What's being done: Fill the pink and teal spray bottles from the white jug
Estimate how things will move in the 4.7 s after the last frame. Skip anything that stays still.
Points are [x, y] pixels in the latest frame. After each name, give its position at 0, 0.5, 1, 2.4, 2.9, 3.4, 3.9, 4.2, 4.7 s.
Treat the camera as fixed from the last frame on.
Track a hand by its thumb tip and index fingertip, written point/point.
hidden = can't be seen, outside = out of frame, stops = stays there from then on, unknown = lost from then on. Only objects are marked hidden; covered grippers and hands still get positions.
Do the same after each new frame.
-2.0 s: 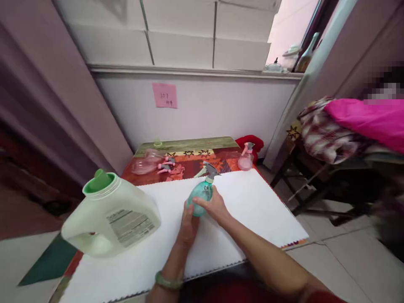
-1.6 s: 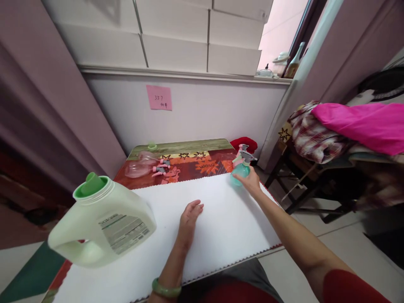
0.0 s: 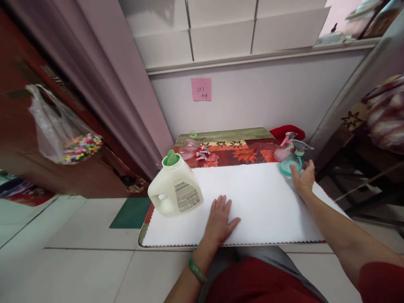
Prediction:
translucent pink bottle: [187, 153] [187, 153] [187, 153] [218, 154] [238, 178] [255, 184] [258, 189] [253, 186] [247, 198]
pink and grey spray head with tube: [203, 155] [203, 155] [203, 155] [240, 157] [242, 152] [269, 157] [273, 159] [272, 162] [273, 154]
left hand: [238, 221]/[232, 202] [237, 218]/[232, 202] [237, 220]/[232, 201] [229, 200]/[222, 190] [233, 182]/[230, 180] [252, 201]/[246, 186] [238, 187]/[256, 199] [260, 203]/[242, 184] [229, 191]/[254, 201]
right hand: [290, 166]/[309, 161] [282, 169]/[308, 160] unknown

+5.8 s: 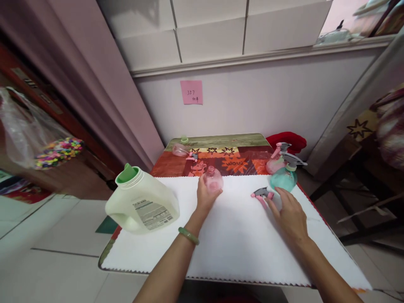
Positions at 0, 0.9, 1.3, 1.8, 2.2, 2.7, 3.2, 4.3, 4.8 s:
translucent pink bottle: [213, 180] [214, 184] [216, 182] [221, 182] stops
white jug with green spout: [143, 203] [143, 203] [143, 203] [144, 205] [161, 199] [167, 196] [170, 195] [164, 188] [166, 180]
left hand: [220, 191]/[208, 176] [144, 235]/[96, 235] unknown
right hand: [268, 199]/[274, 188] [218, 194]/[236, 177] [210, 190]/[227, 171] [214, 188]/[232, 171] [198, 205]/[207, 178] [183, 192]/[189, 166] [184, 185]/[189, 173] [202, 170]/[200, 167] [206, 167]/[204, 164]

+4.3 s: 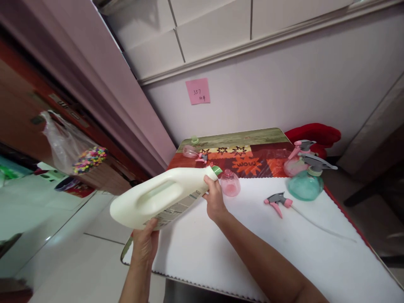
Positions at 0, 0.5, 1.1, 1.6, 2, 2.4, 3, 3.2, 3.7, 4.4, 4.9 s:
white jug with green spout: [165, 198] [167, 190] [169, 187] [167, 186] [167, 185] [168, 185] [167, 183] stops
left hand: [158, 216]/[151, 202] [158, 206]/[148, 192] [160, 203]/[151, 189] [160, 202]/[151, 188] [159, 202]/[151, 189] [160, 201]/[151, 188] [160, 199]/[151, 188] [159, 199]/[150, 187] [160, 199]/[151, 186] [159, 200]/[149, 187] [158, 200]/[147, 186]
right hand: [206, 177]/[205, 172] [210, 173]/[210, 169] [213, 173]/[210, 169] stops

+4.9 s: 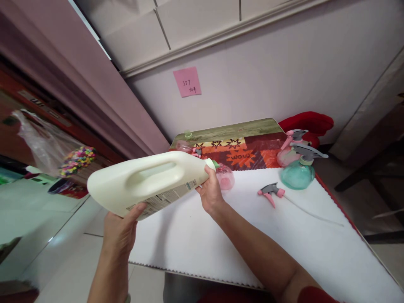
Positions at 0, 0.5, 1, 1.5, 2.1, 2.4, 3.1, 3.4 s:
white jug with green spout: [151, 183] [149, 184] [148, 185] [147, 185] [145, 187] [143, 187] stops
left hand: [147, 200]/[135, 186] [146, 202]/[134, 188] [145, 202]/[133, 189] [145, 202]/[133, 191] [143, 204]/[133, 194] [142, 204]/[131, 195] stops

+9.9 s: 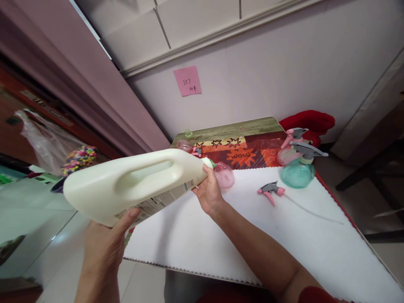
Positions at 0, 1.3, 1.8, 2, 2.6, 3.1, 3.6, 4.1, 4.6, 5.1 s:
white jug with green spout: [139, 185] [140, 184] [142, 183] [142, 182] [154, 191] [164, 198] [148, 211] [131, 199] [138, 194] [136, 196]
right hand: [204, 166]/[196, 162] [204, 165]/[196, 161] [205, 164]/[198, 160] [206, 164]/[198, 160] [189, 172]/[196, 156] [169, 195]/[180, 167] [174, 199]/[183, 174] [254, 209]/[255, 201] [278, 189]/[281, 184] [278, 194]/[281, 194]

